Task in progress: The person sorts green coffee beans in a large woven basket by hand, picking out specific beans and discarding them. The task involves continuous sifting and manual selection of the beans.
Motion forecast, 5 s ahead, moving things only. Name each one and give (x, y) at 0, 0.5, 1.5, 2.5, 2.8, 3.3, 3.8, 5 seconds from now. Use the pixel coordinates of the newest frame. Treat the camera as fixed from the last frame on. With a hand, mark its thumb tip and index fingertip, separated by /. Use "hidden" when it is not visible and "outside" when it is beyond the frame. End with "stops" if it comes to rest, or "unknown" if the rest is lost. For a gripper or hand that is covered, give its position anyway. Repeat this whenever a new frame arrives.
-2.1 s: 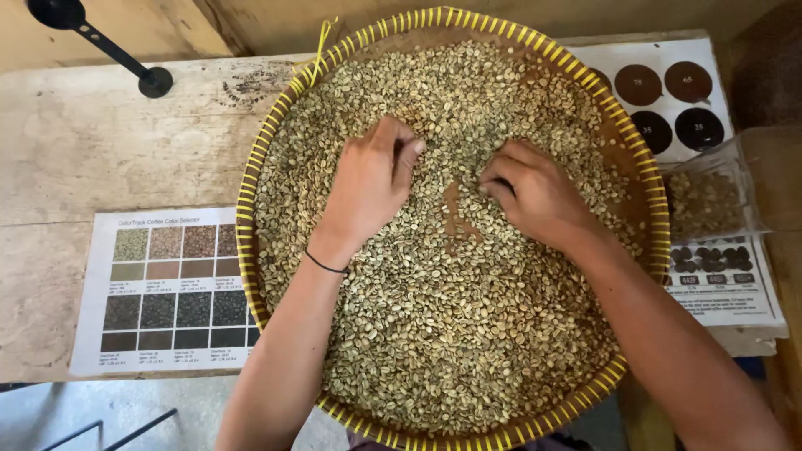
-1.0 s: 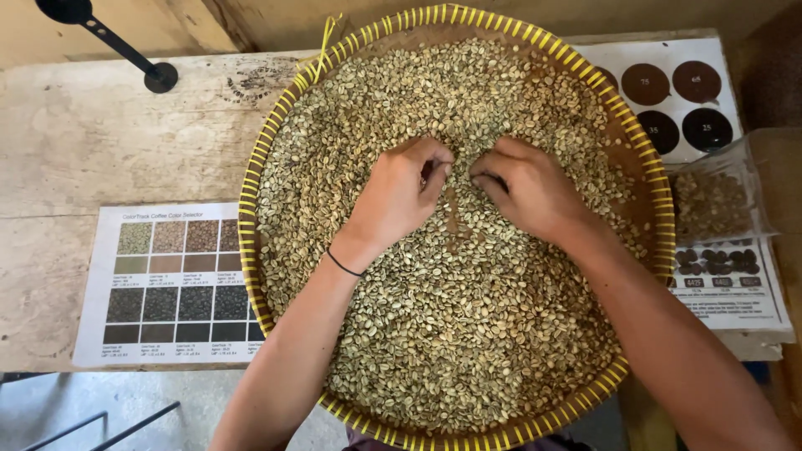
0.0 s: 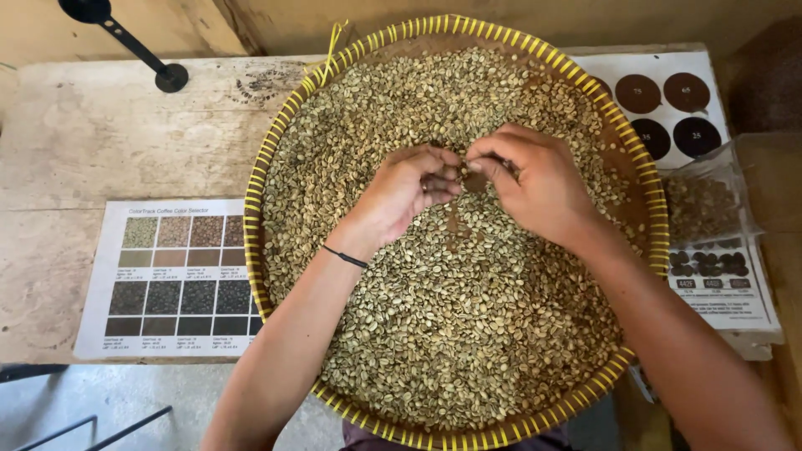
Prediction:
handful of dark defective coffee beans: (430, 183) (397, 152) (422, 179) hidden hidden hidden (425, 183) (387, 162)
left hand: (437, 161)/(457, 161) (393, 124)/(411, 143) (431, 134)/(458, 167) (411, 125)/(426, 164) (373, 115)/(385, 147) (395, 124)/(409, 158) (432, 145)/(453, 176) (405, 159)/(404, 165)
right hand: (482, 159)/(468, 155) (468, 183)/(464, 180) (462, 179)/(457, 176) (469, 144)/(450, 126) (440, 156)/(433, 143) (458, 170)/(453, 159) (463, 176)/(460, 175) (493, 183)/(478, 182)

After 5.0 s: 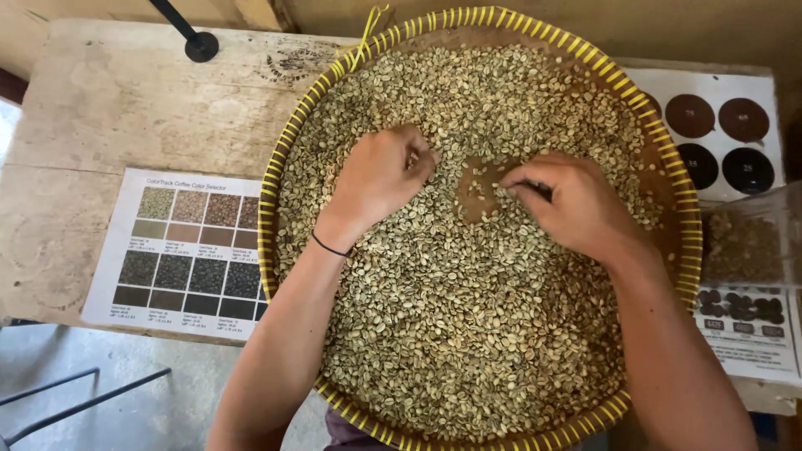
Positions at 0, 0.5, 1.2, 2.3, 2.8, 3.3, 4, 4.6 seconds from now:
handful of dark defective coffee beans: (411, 159) (432, 175) (457, 212) hidden hidden (382, 132) (399, 157) hidden
left hand: (430, 158)/(429, 163) (440, 191)/(446, 181) (474, 236)/(480, 229) (420, 135)/(436, 144) (386, 120)/(409, 122) (400, 127)/(412, 139) (419, 163)/(425, 161) (398, 189)/(401, 184)
right hand: (521, 192)/(505, 189) (510, 201)/(501, 197) (519, 210)/(508, 209) (490, 246)/(480, 233) (442, 256)/(414, 247) (431, 229)/(425, 181) (533, 202)/(526, 193) (482, 195)/(467, 187)

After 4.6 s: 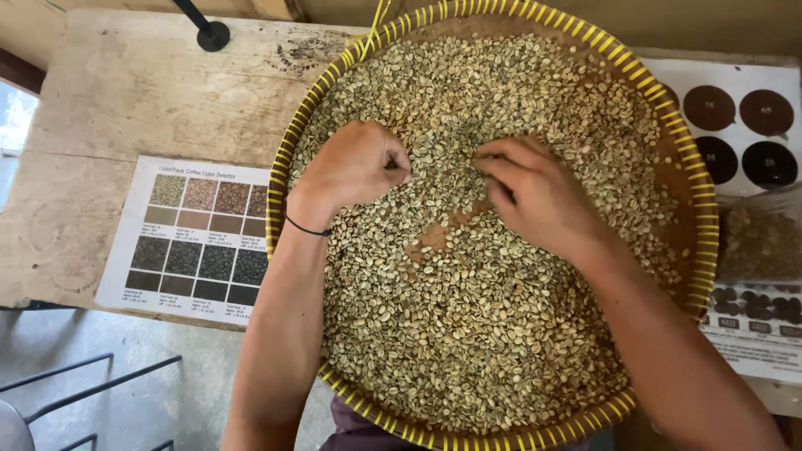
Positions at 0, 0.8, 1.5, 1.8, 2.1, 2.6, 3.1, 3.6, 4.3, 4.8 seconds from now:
handful of dark defective coffee beans: hidden hidden hidden hidden hidden (315, 172) (344, 179) hidden hidden (322, 222)
left hand: (406, 177)/(409, 172) (408, 128)/(427, 137) (391, 207)/(401, 204) (389, 213)/(399, 211) (394, 202)/(395, 206) (323, 132)/(329, 149) (350, 149)/(358, 155) (387, 246)/(398, 241) (359, 211)/(368, 209) (331, 194)/(344, 193)
right hand: (491, 184)/(476, 176) (475, 241)/(464, 237) (478, 223)/(472, 225) (477, 221)/(470, 223) (475, 215)/(472, 204) (323, 306)/(307, 257) (462, 214)/(458, 163) (505, 202)/(490, 193) (443, 244)/(409, 207) (447, 262)/(421, 249)

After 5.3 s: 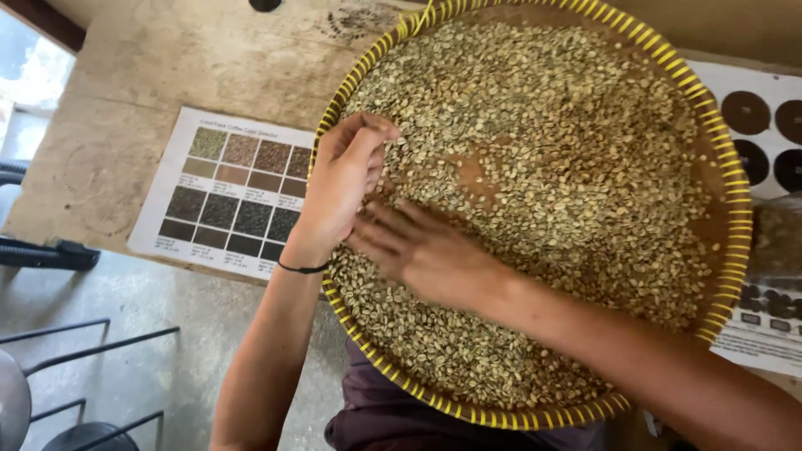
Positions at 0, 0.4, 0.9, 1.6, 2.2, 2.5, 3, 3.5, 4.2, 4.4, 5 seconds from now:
left hand: (385, 128)/(400, 136) (413, 150)/(430, 152) (485, 156)/(482, 147) (509, 134)/(514, 143) (518, 141)/(511, 154) (508, 140)/(511, 150) (507, 138)/(509, 135) (514, 164)/(516, 182) (489, 125)/(498, 115) (492, 124)/(498, 116) (499, 130)/(503, 123)
right hand: (386, 275)/(349, 243) (535, 178)/(514, 165) (574, 153)/(565, 146) (602, 177)/(579, 193) (603, 194)/(567, 190) (630, 276)/(614, 291) (568, 171)/(538, 145) (609, 134)/(587, 126) (465, 235)/(455, 175) (457, 265)/(434, 207) (515, 194)/(499, 178)

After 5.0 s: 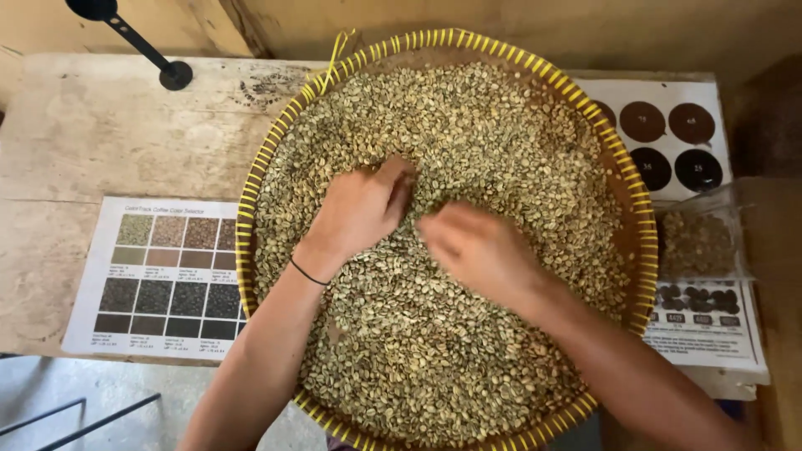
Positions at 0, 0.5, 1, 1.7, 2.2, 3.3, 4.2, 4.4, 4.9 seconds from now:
left hand: (407, 188)/(411, 180) (420, 202)/(426, 202) (419, 207)/(425, 206) (455, 203)/(454, 189) (598, 391)/(581, 301) (374, 209)/(342, 149) (486, 333)/(492, 269) (397, 280)/(432, 245) (304, 222)/(303, 208)
right hand: (433, 246)/(415, 233) (464, 214)/(463, 208) (462, 227)/(462, 219) (448, 211)/(430, 208) (429, 330)/(418, 334) outside (451, 217)/(444, 180) (463, 227)/(455, 209) (343, 203)/(336, 199)

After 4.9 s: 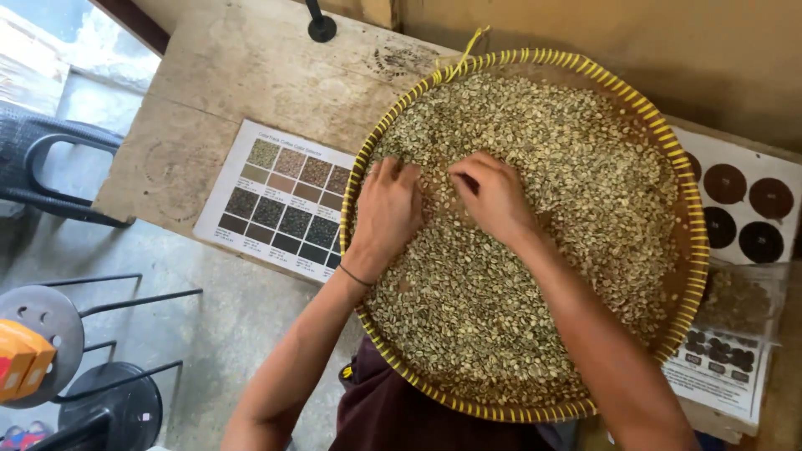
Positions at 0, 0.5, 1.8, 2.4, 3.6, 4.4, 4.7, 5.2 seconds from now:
left hand: (416, 187)/(417, 175) (416, 177)/(417, 169) (408, 171)/(396, 178) (457, 216)/(452, 216) (464, 242)/(461, 200) (459, 193)/(444, 152) (507, 243)/(489, 187) (523, 276)/(534, 230)
right hand: (454, 181)/(449, 176) (431, 169)/(434, 165) (444, 177)/(444, 171) (468, 196)/(455, 203) (433, 164)/(428, 158) (562, 180)/(540, 176) (577, 179)/(557, 170) (567, 182)/(547, 194)

